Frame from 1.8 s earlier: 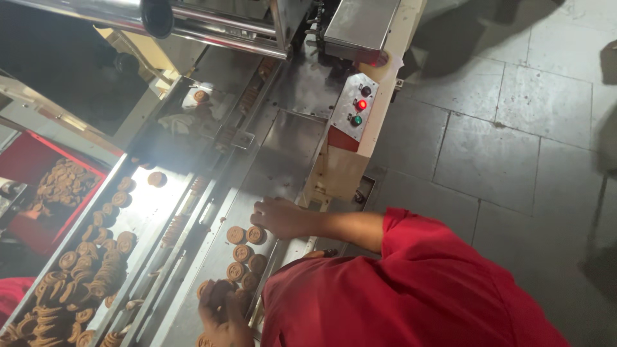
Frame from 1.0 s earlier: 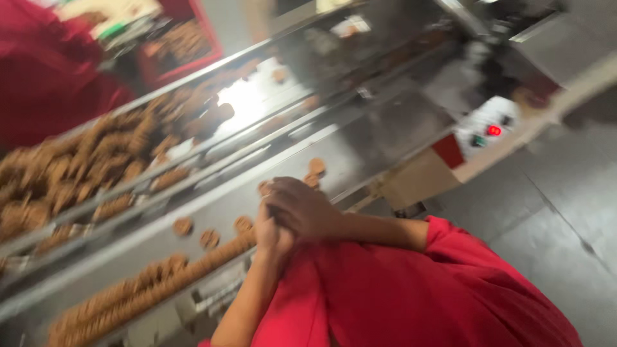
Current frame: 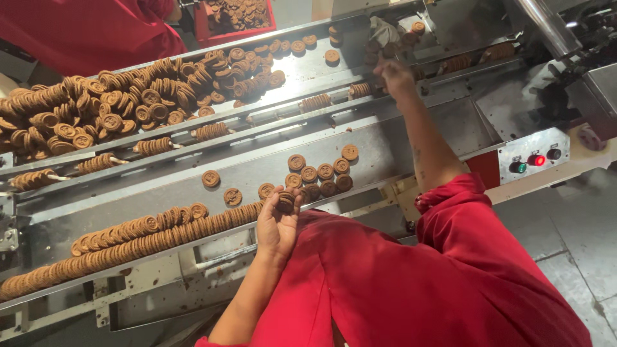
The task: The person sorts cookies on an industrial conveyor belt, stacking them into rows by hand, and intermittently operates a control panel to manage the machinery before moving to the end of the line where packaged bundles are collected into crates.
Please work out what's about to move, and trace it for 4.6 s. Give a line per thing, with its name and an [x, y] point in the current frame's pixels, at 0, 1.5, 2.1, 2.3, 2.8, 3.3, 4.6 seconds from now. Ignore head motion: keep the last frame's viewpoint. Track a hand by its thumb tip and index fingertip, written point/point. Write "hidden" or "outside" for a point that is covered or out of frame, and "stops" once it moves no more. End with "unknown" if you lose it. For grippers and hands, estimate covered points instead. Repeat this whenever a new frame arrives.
small stack of brown cookies: [285, 201] [314, 198] [325, 176] [324, 177] [326, 173] [316, 197] [293, 183]
left hand: [275, 195]/[280, 188] [307, 187]/[310, 181] [317, 165]/[321, 160] [316, 165]/[318, 162] [317, 162]/[321, 159] [310, 187]/[310, 182] [291, 183]/[288, 165]
right hand: [384, 67]/[379, 68] [365, 93]/[384, 85] [322, 108]/[337, 98] [332, 105]/[346, 96] [325, 98]/[340, 88] [394, 69]/[409, 59] [370, 84]/[373, 82]

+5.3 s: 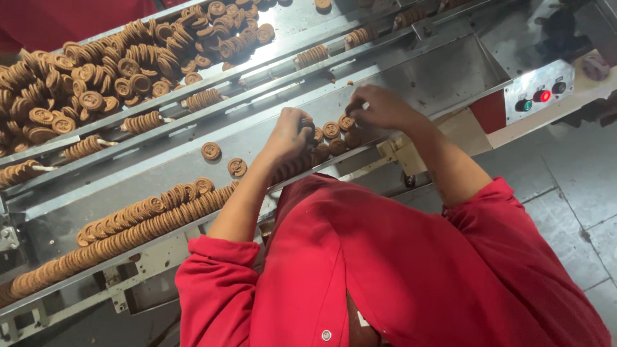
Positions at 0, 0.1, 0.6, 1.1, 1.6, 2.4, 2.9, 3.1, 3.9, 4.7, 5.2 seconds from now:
small stack of brown cookies: [306, 127] [305, 126] [284, 143] [262, 71] hidden hidden hidden hidden hidden hidden hidden
round brown cookie: [210, 151] [210, 151] [210, 151] [219, 154] [226, 156] hidden hidden hidden hidden hidden hidden
round brown cookie: [237, 167] [237, 167] [237, 167] [237, 167] [237, 167] [264, 167] hidden hidden hidden hidden hidden
left hand: [308, 130]/[307, 119] [307, 122]/[305, 109] [273, 127]/[286, 110] [222, 150]/[201, 133] [239, 154]/[229, 151] [276, 162]/[271, 154] [275, 146]/[276, 130] [283, 150]/[286, 134] [453, 138]/[473, 97] [445, 123]/[459, 95] [441, 122]/[455, 95]
right hand: [353, 117]/[356, 106] [348, 124]/[349, 112] [283, 152]/[273, 126] [253, 73]/[250, 62] [278, 107]/[279, 73] [323, 131]/[322, 124] [312, 127]/[314, 121] [320, 132]/[321, 120] [492, 162]/[514, 146] [513, 113]/[542, 102] [526, 106]/[545, 104]

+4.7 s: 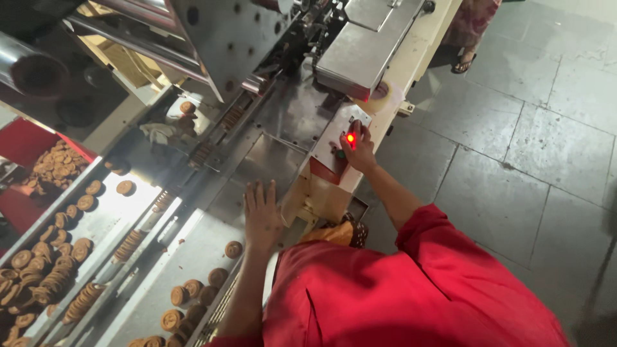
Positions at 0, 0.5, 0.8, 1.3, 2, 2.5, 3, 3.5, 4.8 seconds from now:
left hand: [280, 206]/[271, 182] [277, 207]/[269, 183] [276, 207]/[269, 183] [276, 210]/[268, 184] [278, 207]/[269, 183] [273, 210]/[263, 188] [296, 204]/[280, 179] [336, 193]/[319, 182] outside
right hand: [339, 143]/[349, 122] [338, 136]/[350, 124] [341, 127]/[354, 121] [341, 138]/[352, 124] [339, 140]/[342, 125] [347, 143]/[362, 121] [433, 189]/[440, 172] [485, 152]/[488, 142] outside

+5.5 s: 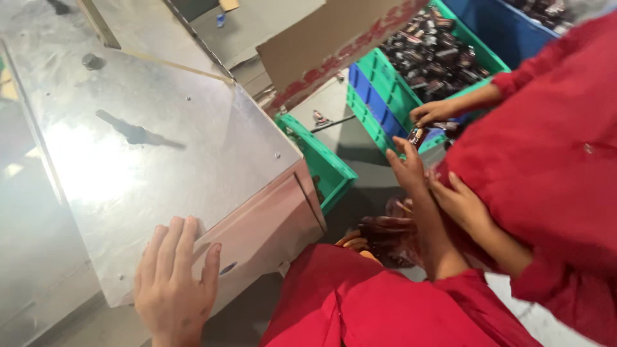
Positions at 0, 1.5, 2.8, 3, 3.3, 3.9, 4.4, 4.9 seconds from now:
left hand: [213, 246]/[190, 223] [346, 129]/[308, 135] [440, 217]/[435, 205] [417, 289]/[405, 273] [400, 326]/[388, 314] outside outside outside
right hand: [385, 155]/[392, 140] [430, 34]/[433, 26] [512, 84]/[485, 50] [540, 122]/[522, 89] [500, 234]/[487, 216] [247, 333]/[231, 304] [256, 329]/[254, 315] outside

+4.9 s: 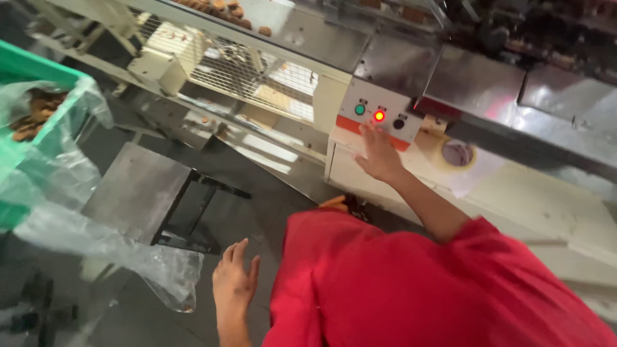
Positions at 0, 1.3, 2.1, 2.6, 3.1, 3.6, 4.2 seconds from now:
handful of brown cookies: hidden hidden outside outside outside [227, 1] [237, 2]
handful of brown cookies: hidden hidden outside outside [251, 7] [249, 4] [243, 14]
left hand: [257, 257]/[248, 241] [195, 74]/[201, 58] outside outside outside [225, 3]/outside [233, 2]/outside
right hand: [355, 156]/[363, 124] [281, 57]/[285, 42] outside outside [247, 9]/[253, 6] outside [240, 8]/[251, 1]

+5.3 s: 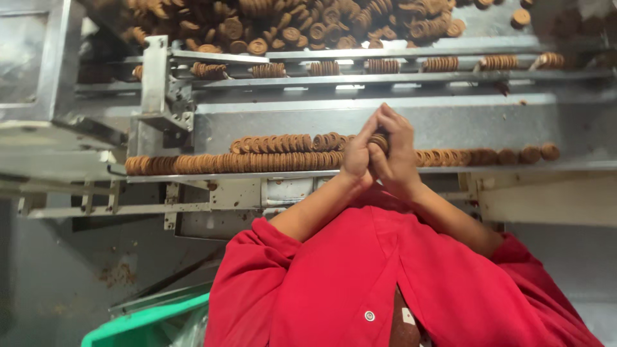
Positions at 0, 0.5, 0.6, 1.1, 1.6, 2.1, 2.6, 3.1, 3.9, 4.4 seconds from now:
handful of brown cookies: [379, 144] [458, 128] [507, 142] hidden hidden hidden hidden hidden hidden hidden
left hand: [370, 117]/[388, 105] [368, 119]/[364, 88] [372, 122]/[373, 93] [470, 160]/[470, 147] [478, 159]/[473, 145] [476, 161]/[470, 145] [475, 164]/[468, 141] [459, 183]/[460, 141] [370, 151]/[365, 138] [354, 146]/[350, 121]
right hand: [371, 146]/[378, 117] [451, 130]/[457, 115] [505, 134]/[513, 120] [534, 143]/[527, 137] [484, 155]/[487, 150] [479, 157]/[480, 153] [483, 150]/[478, 147] [473, 162]/[470, 148] [398, 136]/[405, 128] [359, 138]/[354, 122]

